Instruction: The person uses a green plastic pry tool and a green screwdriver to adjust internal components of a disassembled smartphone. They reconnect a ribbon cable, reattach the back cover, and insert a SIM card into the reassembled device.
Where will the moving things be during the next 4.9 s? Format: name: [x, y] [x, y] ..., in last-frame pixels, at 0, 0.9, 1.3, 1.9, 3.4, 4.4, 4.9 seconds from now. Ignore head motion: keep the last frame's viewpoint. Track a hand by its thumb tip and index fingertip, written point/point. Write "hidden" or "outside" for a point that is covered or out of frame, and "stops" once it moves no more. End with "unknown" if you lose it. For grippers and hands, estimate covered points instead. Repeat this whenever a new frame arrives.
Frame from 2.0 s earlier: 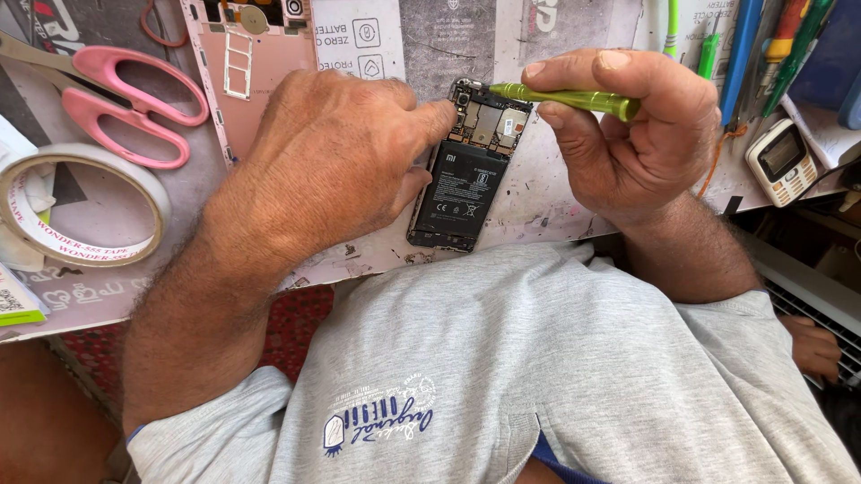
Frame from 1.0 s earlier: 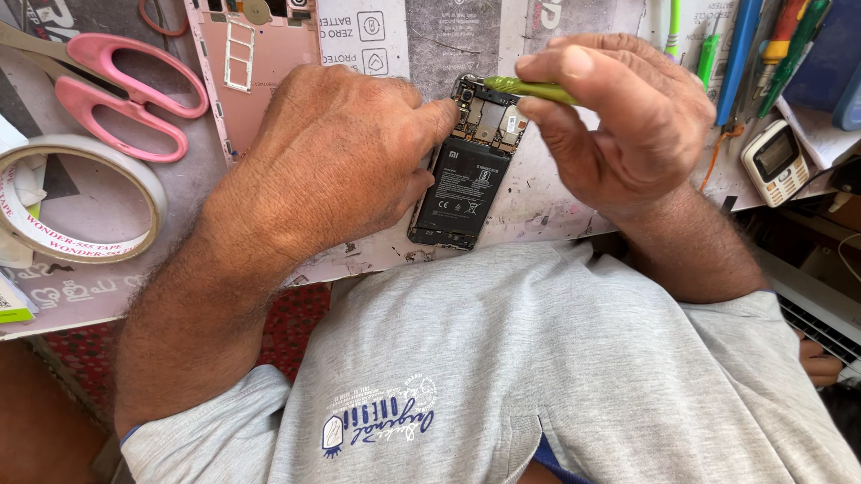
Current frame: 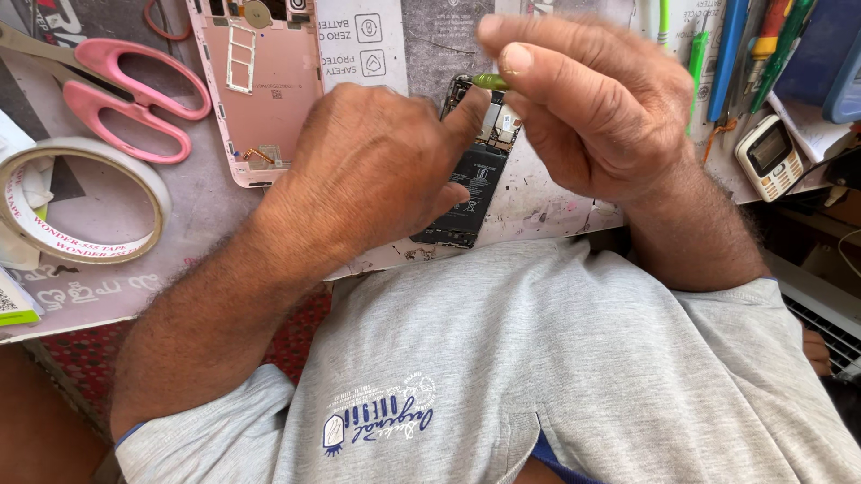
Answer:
green screwdriver: [498, 82] [494, 77] [497, 70] [497, 70] [486, 66] [369, 178] [349, 162]
opened smartphone with black battery: [474, 164] [478, 162] [481, 161] [479, 161] [479, 151] [462, 199] [462, 199]
left hand: [459, 193]/[480, 85] [457, 219]/[473, 87] [459, 215]/[473, 88] [457, 213]/[473, 82] [451, 200]/[465, 68] unknown
right hand: [496, 96]/[517, 58] [500, 103]/[519, 53] [507, 74]/[514, 35] [500, 99]/[520, 51] [499, 54]/[508, 15] [384, 174]/[389, 130] [335, 154]/[328, 127]

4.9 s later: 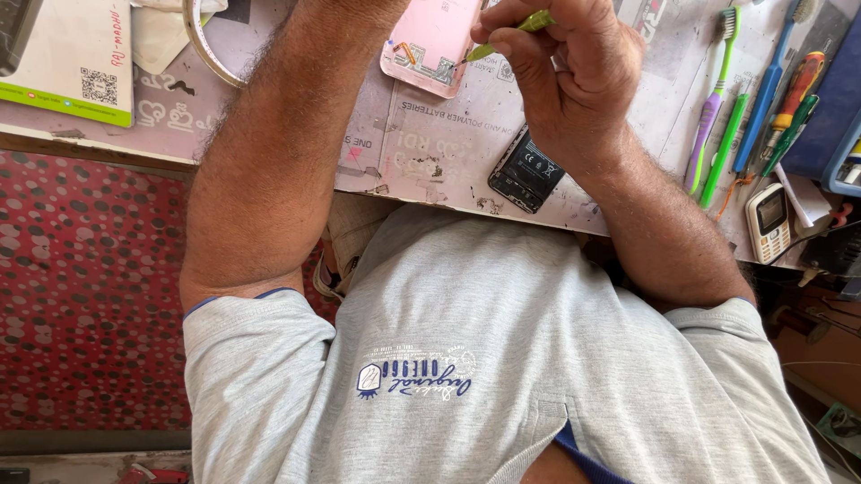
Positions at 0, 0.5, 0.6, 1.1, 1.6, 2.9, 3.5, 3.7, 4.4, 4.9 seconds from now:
green screwdriver: [511, 35] [654, 54] [662, 53] [651, 53] [694, 54] [682, 51] [686, 96] [677, 95] [666, 91] [662, 89]
opened smartphone with black battery: [530, 164] [530, 164] [530, 164] [538, 119] [545, 112] [545, 114] [529, 138] stops
right hand: [499, 30]/outside [651, 66]/[715, 10] [660, 67]/[725, 12] [637, 65]/[688, 13] [688, 77]/[775, 16] [646, 74]/[769, 8] [670, 109]/[756, 74] [662, 109]/[741, 74] [649, 107]/[720, 69] [643, 104]/[715, 65]

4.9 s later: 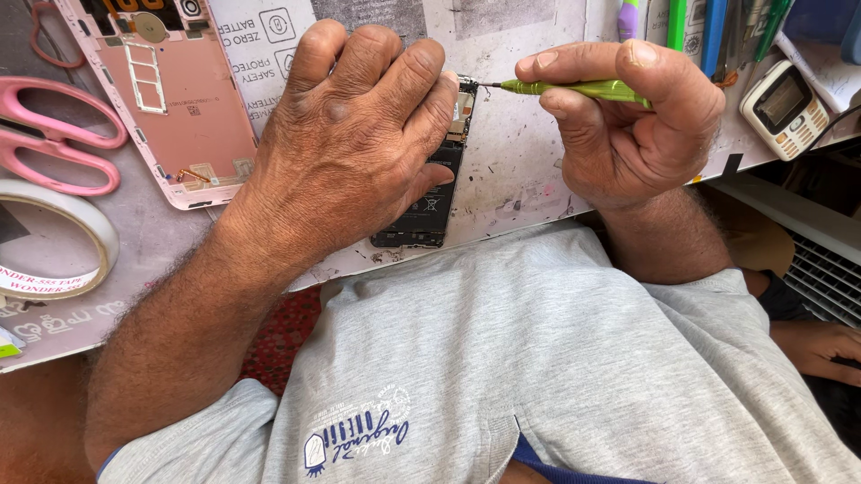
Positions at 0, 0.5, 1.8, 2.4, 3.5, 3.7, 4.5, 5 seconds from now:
green screwdriver: [572, 89] [565, 87] [506, 111] [497, 107] stops
right hand: [559, 102]/[637, 48] [552, 104]/[623, 44] [521, 126]/[525, 100] [508, 119]/[517, 98] [512, 111]/[528, 83] [513, 111]/[526, 75] [508, 112]/[524, 75] [506, 107]/[519, 79]

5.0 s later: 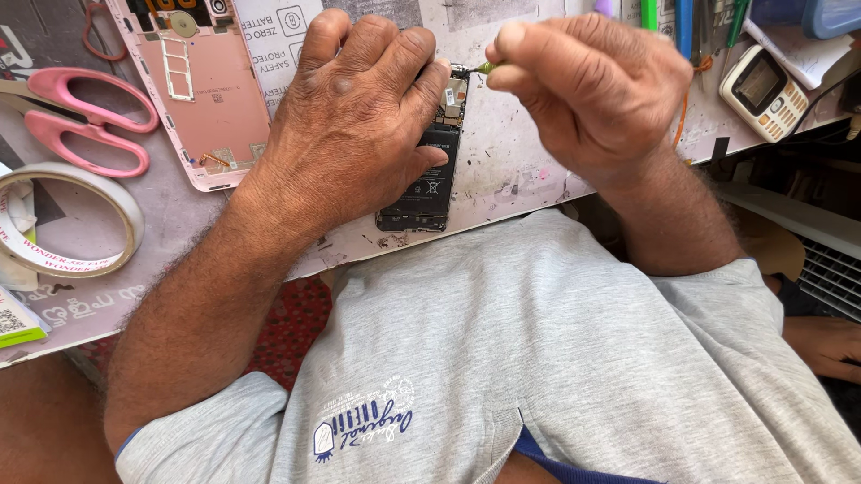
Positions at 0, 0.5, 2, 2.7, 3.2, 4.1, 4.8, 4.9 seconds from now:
green screwdriver: [488, 67] [501, 62] [574, 75] [553, 20] [550, 25] [542, 38] stops
opened smartphone with black battery: [432, 148] [429, 146] [432, 172] [408, 139] [406, 134] [420, 209] [414, 149] [410, 148]
right hand: [494, 73]/[500, 38] [498, 62]/[507, 17] [608, 95]/[603, 63] [554, 36]/[561, 45] [426, 77]/[446, 40] [452, 220]/[456, 194] unknown

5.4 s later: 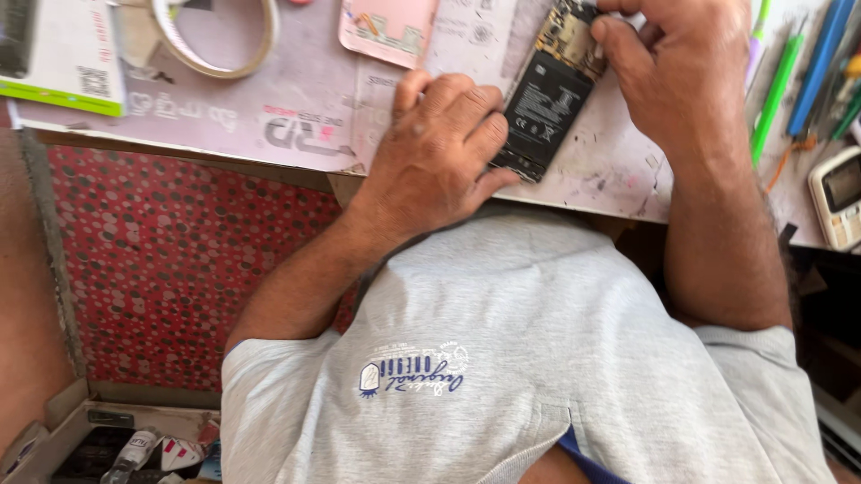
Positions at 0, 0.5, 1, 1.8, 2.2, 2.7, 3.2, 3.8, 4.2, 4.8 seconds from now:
left hand: [516, 186]/[501, 128] [514, 188]/[500, 133] [506, 173]/[481, 148] [465, 139]/[422, 179] [467, 138]/[426, 174] [467, 137]/[431, 172] [465, 135]/[429, 173] [464, 134]/[427, 169] [427, 80]/[399, 92] [447, 2]/outside
right hand: [610, 25]/[608, 17] [629, 17]/[626, 9] [640, 54]/[652, 45] [370, 0]/outside [379, 7]/outside outside outside outside outside outside/[453, 12]

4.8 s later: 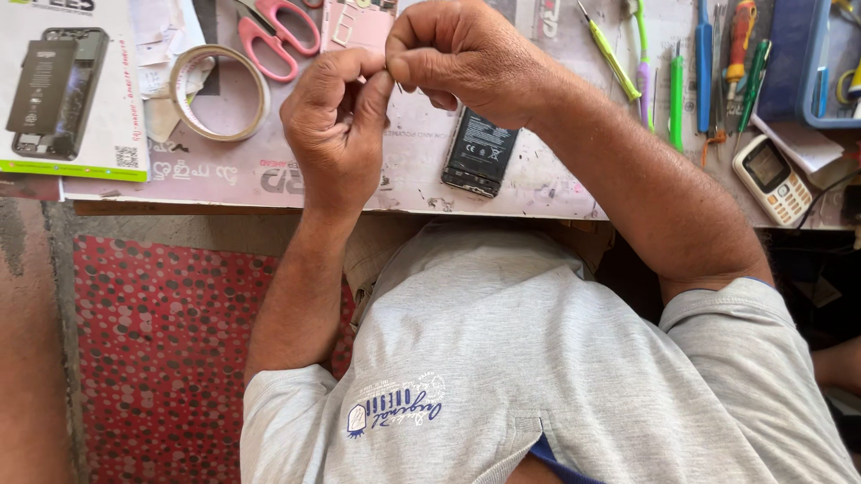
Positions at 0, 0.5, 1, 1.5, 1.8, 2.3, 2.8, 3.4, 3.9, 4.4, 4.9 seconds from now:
small metal bracket: [398, 82] [434, 66] [468, 50] hidden hidden hidden hidden hidden hidden hidden hidden
left hand: [388, 68]/[381, 66] [464, 15]/[452, 39] [495, 43]/[481, 57] [477, 128]/[460, 90] [492, 104]/[485, 83] [495, 89]/[490, 92] [488, 80]/[485, 90] [493, 204]/[463, 118] [472, 220]/[455, 135] [487, 182]/[465, 77] [481, 137]/[480, 112]
right hand: [390, 64]/[396, 75] [498, 73]/[479, 54] [523, 47]/[515, 60] [507, 79]/[508, 81] [507, 79]/[504, 84] [501, 89]/[499, 91] [507, 87]/[496, 87] [522, 100]/[532, 98] [511, 112]/[522, 108] [520, 91]/[523, 94] [505, 107]/[519, 101]

